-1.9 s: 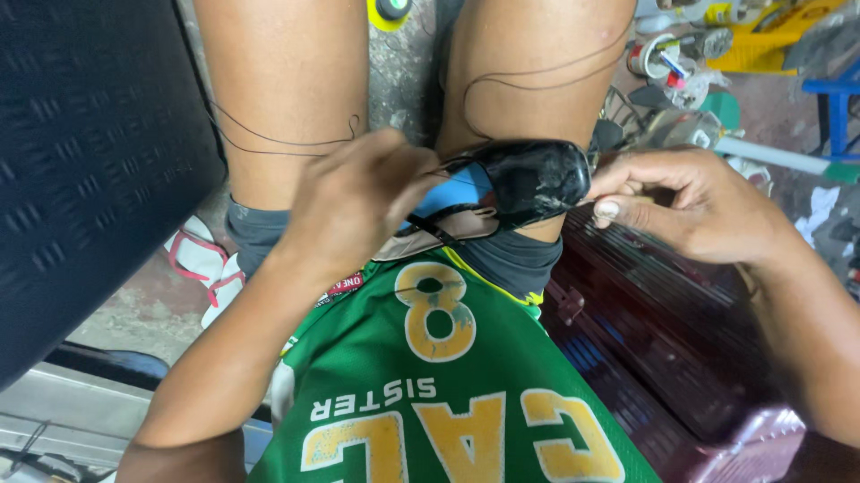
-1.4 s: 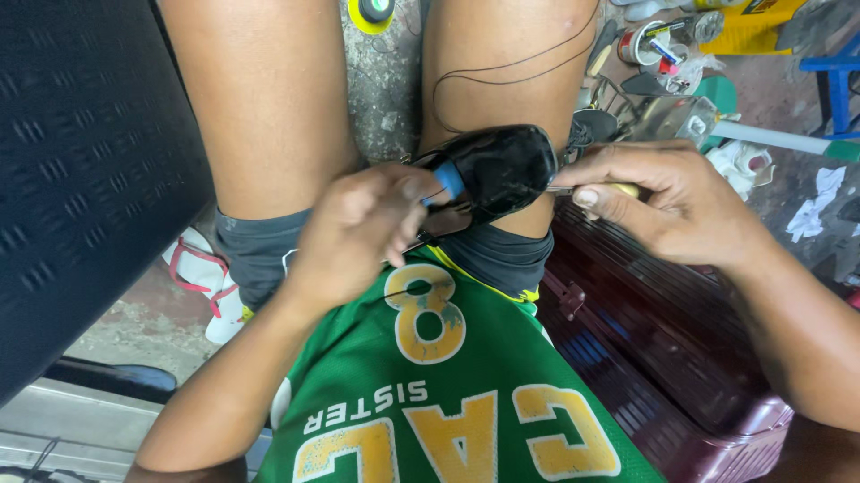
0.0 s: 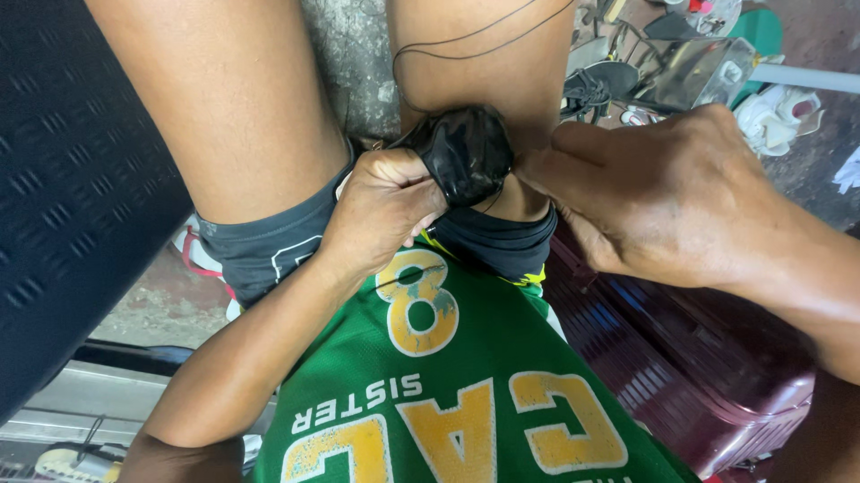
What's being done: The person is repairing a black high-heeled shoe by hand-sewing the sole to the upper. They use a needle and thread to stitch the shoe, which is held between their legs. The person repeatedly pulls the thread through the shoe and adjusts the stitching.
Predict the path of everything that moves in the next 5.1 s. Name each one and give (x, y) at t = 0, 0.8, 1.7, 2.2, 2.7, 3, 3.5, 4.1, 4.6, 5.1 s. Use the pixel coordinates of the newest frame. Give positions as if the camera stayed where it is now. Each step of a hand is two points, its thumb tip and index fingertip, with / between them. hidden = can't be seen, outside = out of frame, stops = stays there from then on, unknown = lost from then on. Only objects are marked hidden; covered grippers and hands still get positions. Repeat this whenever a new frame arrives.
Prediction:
black high-heeled shoe: (454, 158) (456, 156) (496, 129) (538, 174) (479, 194) (479, 194) (479, 194) (479, 194) (501, 210) (499, 150)
stitching awl with yellowish handle: hidden (545, 157) (591, 84) (628, 26) hidden hidden hidden hidden hidden hidden
black thread: (403, 51) (448, 50) (500, 36) (529, 30) (488, 36) (510, 50) (518, 44) (609, 207) (607, 105) (567, 85)
left hand: (453, 186)/(451, 203) (442, 187)/(457, 180) (607, 174)/(606, 159) (500, 199)/(503, 119) (386, 163)/(404, 120) (358, 146)/(380, 115) (362, 130)/(383, 98) (545, 222)/(628, 135) (535, 244)/(605, 84) (537, 197)/outside
right hand: (560, 191)/(536, 168) (542, 174)/(627, 159) (617, 163)/(669, 134) (574, 21)/(596, 5) (751, 25)/(736, 24) (599, 178)/(586, 170) (773, 56)/(835, 23) (684, 201)/(652, 219) unknown

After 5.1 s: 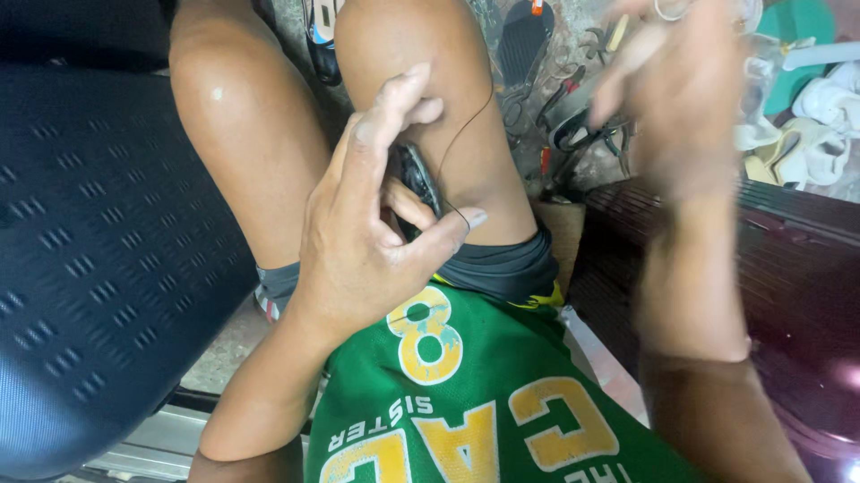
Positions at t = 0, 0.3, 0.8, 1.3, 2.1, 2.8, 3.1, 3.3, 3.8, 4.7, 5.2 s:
black high-heeled shoe: (415, 185) (421, 185) (403, 216) (402, 218) (416, 204) (414, 210) (412, 224) (409, 226) (411, 222) (362, 237) (375, 238)
stitching awl with yellowish handle: hidden hidden hidden (480, 183) (477, 195) (507, 194) (521, 194) hidden hidden (435, 262) (447, 261)
black thread: (468, 123) (469, 140) (484, 108) (476, 102) (281, 241) (317, 235) (461, 204) (475, 195) (319, 231) (450, 129) (452, 127)
left hand: (469, 218)/(413, 68) (467, 221)/(427, 83) (378, 220)/(361, 206) (345, 227)/(344, 215) (377, 236)/(352, 219) (399, 234)/(392, 265) (376, 256)/(364, 261) (398, 250)/(396, 252) (392, 240)/(402, 242) (300, 229)/(362, 176) (332, 236)/(373, 180)
right hand: (590, 54)/(587, 14) (523, 191)/(514, 168) (450, 231)/(434, 146) (434, 230)/(422, 139) (426, 246)/(421, 141) (414, 240)/(435, 167) (468, 205)/(484, 207) (520, 166)/(511, 187) (474, 145)/(471, 176) (395, 254)/(367, 241) (409, 250)/(383, 236)

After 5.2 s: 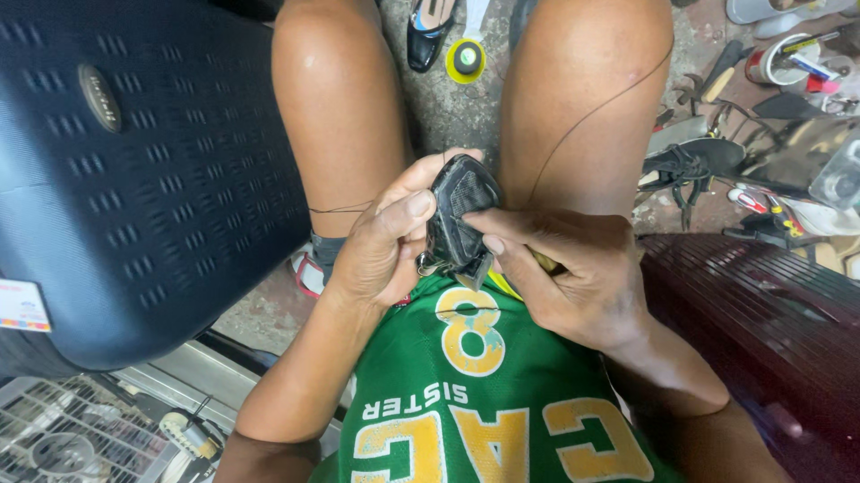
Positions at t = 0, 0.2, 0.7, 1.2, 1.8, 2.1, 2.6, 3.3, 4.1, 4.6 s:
black high-heeled shoe: (458, 217) (475, 212) (525, 196) (544, 190) (504, 223) (497, 229) (509, 228) (536, 221) (527, 224) (536, 227)
stitching awl with yellowish handle: (537, 258) (495, 218) (571, 224) (645, 230) (655, 241) (660, 247) (674, 238) hidden hidden (606, 234)
black thread: (578, 123) (570, 122) (377, 200) (384, 198) (330, 200) (353, 192) (324, 192) (377, 209) (380, 211) (395, 209)
left hand: (426, 202)/(470, 160) (457, 201)/(482, 155) (547, 216)/(547, 158) (567, 217)/(567, 160) (411, 220)/(430, 219) (283, 188)/(269, 169) (405, 238)/(407, 241) (532, 241)/(539, 251) (532, 245)/(524, 264) (522, 249)/(524, 259)
right hand: (499, 236)/(479, 214) (524, 232)/(499, 210) (595, 231)/(568, 201) (614, 225)/(597, 216) (619, 257)/(626, 246) (633, 255)/(614, 233) (638, 241)/(625, 227) (628, 254)/(616, 239) (607, 254)/(607, 241) (609, 250)/(646, 241)

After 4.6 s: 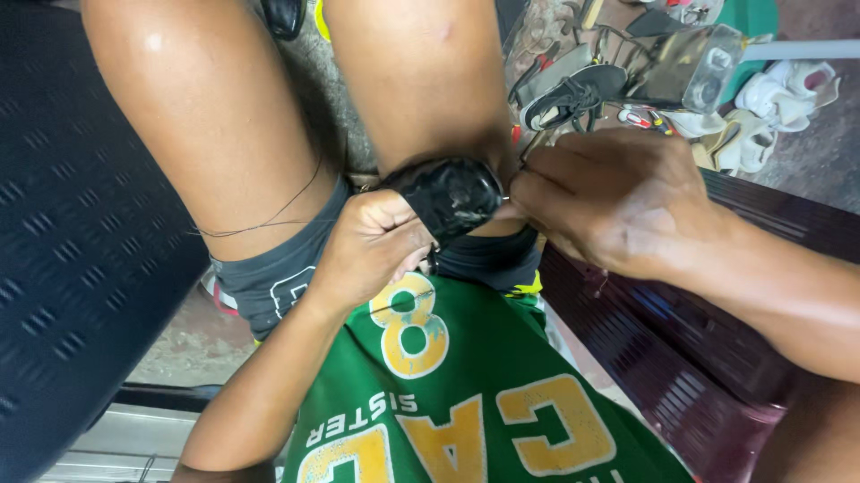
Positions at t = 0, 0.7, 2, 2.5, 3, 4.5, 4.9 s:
black high-heeled shoe: (441, 201) (435, 195) (459, 169) (488, 247) (488, 184) (413, 208) (419, 205)
black thread: (275, 221) (526, 161) (605, 166) (547, 139) (534, 213) (312, 176) (285, 211)
left hand: (432, 227)/(436, 237) (390, 227)/(411, 214) (536, 238)/(559, 137) (546, 255)/(556, 94) (545, 236)/(537, 63) (324, 241)/(282, 275) (201, 241)/(162, 233)
right hand: (514, 216)/(547, 199) (574, 143)/(636, 123) (703, 179)/(680, 209) (606, 78)/(611, 61) unknown

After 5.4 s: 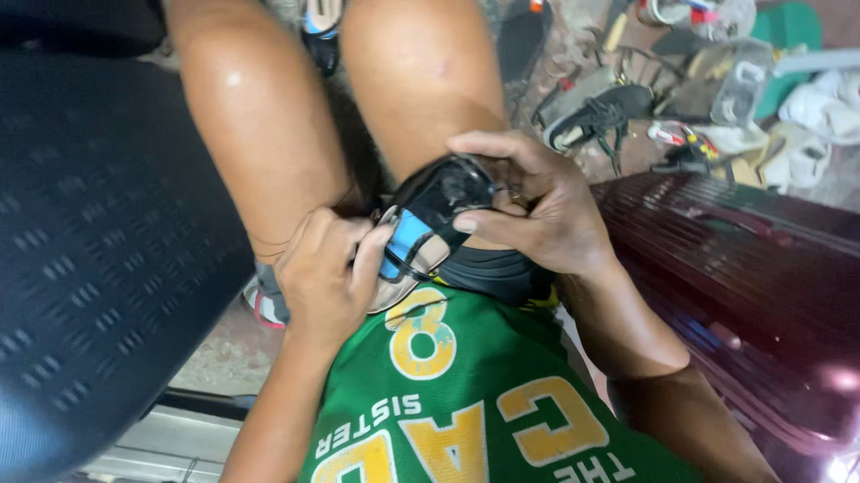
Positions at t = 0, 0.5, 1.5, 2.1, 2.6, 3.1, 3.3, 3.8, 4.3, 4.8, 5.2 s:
black high-heeled shoe: (430, 217) (423, 225) (417, 225) (391, 236) (330, 247) (346, 246) (356, 241) (387, 228) (390, 232) (435, 225) (443, 209)
stitching awl with yellowish handle: hidden (561, 198) (530, 130) (478, 217) (443, 246) (410, 274) (435, 272) (381, 244) (395, 246) hidden hidden
black thread: (273, 246) (298, 235) (336, 213) (480, 113) (427, 132) (414, 129) (415, 126) (421, 109) (416, 109) (395, 123) (408, 124)
left hand: (385, 229)/(372, 234) (394, 221)/(364, 263) (418, 248)/(401, 262) (383, 262)/(373, 186) (240, 247)/(323, 176) (272, 249)/(351, 182) (299, 243)/(360, 176) (354, 226)/(385, 172) (370, 233)/(386, 174) (477, 246)/(459, 189) (492, 228)/(467, 177)
right hand: (461, 226)/(462, 139) (497, 242)/(523, 132) (522, 149)/(518, 182) (510, 185)/(470, 228) (456, 211)/(436, 188) (378, 269)/(332, 256) (396, 261)/(350, 248) (436, 256)/(389, 235) (451, 259)/(404, 234) (540, 268)/(493, 234) (532, 238)/(513, 222)

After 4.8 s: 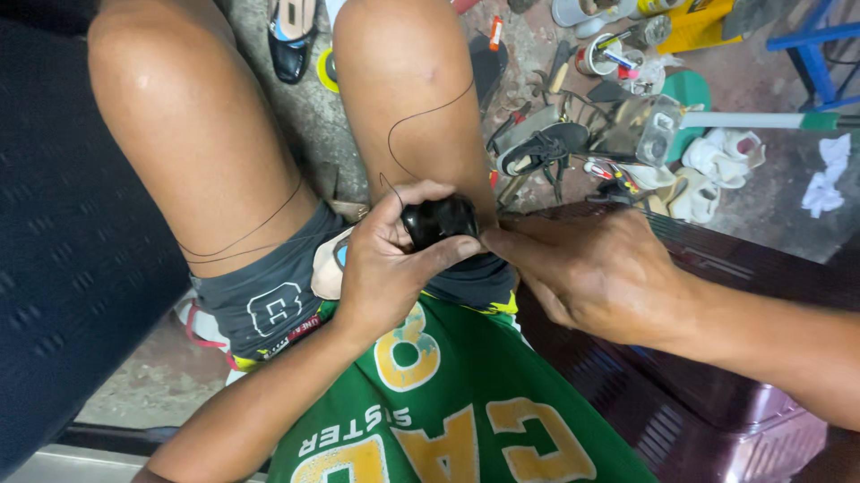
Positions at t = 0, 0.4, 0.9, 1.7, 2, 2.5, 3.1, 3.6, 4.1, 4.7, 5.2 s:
black high-heeled shoe: (427, 225) (435, 213) (429, 210) (425, 237) (422, 242) (424, 243) (424, 242) (425, 242) (428, 238) (437, 233) (446, 238)
stitching awl with yellowish handle: hidden hidden hidden (557, 232) (572, 232) (570, 231) (572, 231) (543, 232) (539, 235) (569, 231) (519, 248)
black thread: (396, 127) (405, 131) (407, 131) (230, 221) (197, 217) (211, 224) (198, 218) (195, 218) (201, 221) (243, 236) (279, 232)
left hand: (467, 246)/(451, 194) (480, 231)/(457, 185) (465, 228)/(448, 185) (360, 240)/(343, 214) (325, 239)/(308, 222) (317, 248)/(310, 244) (323, 245)/(311, 242) (334, 244)/(316, 233) (351, 245)/(338, 213) (384, 253)/(398, 260) (441, 256)/(435, 276)
right hand: (526, 266)/(488, 232) (515, 241)/(498, 227) (495, 234)/(505, 229) (541, 243)/(528, 230) (547, 239)/(533, 226) (548, 239)/(536, 227) (550, 239)/(537, 227) (550, 239)/(537, 226) (552, 237)/(538, 225) (545, 237)/(533, 228) (535, 254)/(524, 243)

